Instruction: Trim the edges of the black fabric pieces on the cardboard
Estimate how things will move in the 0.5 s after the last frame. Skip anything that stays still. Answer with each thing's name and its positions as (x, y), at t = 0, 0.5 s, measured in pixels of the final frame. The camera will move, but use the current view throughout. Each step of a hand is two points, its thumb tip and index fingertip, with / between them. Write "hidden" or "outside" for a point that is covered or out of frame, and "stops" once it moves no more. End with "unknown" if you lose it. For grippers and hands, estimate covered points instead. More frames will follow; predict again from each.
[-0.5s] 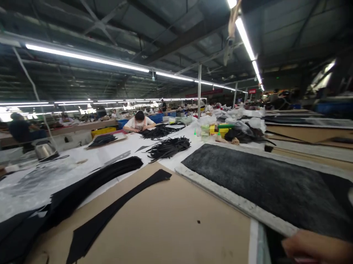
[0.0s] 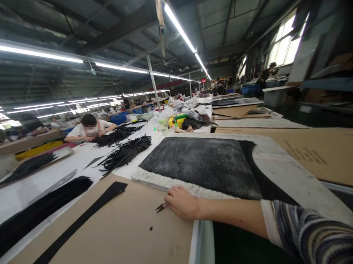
right hand: (170, 208)/(166, 205) (279, 185)/(276, 180)

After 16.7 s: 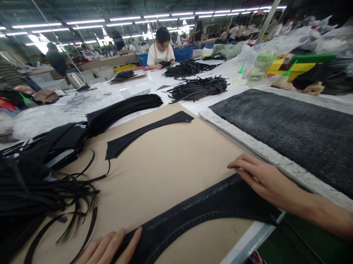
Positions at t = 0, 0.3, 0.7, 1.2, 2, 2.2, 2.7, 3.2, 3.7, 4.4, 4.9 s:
curved black fabric piece: (193, 208) (186, 215) (180, 220) (180, 218) (172, 223) (171, 225) (179, 222) (179, 222) (178, 219) (177, 218) (181, 215)
right hand: (237, 171)/(227, 171) (198, 203)/(187, 203) (186, 207)/(188, 206) (187, 202)/(188, 206) (195, 209)/(178, 216) (196, 207)/(177, 214) (136, 239)/(130, 239) (130, 235)/(124, 239) (127, 238)/(128, 246) (129, 250)/(130, 252) (128, 251)/(133, 253)

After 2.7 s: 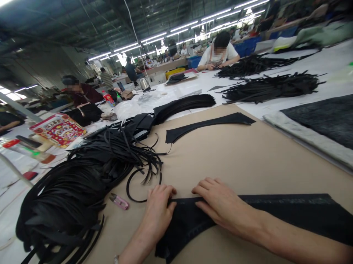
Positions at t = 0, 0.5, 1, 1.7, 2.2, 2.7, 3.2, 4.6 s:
curved black fabric piece: (243, 208) (242, 208) (239, 205) (238, 205) (241, 205) (233, 204) (236, 203) (233, 205)
left hand: (171, 202)/(177, 197) (169, 202)/(176, 198) (168, 200)/(174, 203) (156, 216)/(166, 205) (170, 213)/(182, 202) (166, 215)/(181, 202) (170, 214)/(186, 204) (199, 216)/(217, 201)
right hand: (200, 202)/(196, 200) (194, 199)/(189, 199) (191, 200)/(192, 205) (193, 208)/(194, 210) (192, 208)/(196, 212) (204, 205)/(209, 208) (212, 207)/(213, 206) (238, 204)/(245, 208)

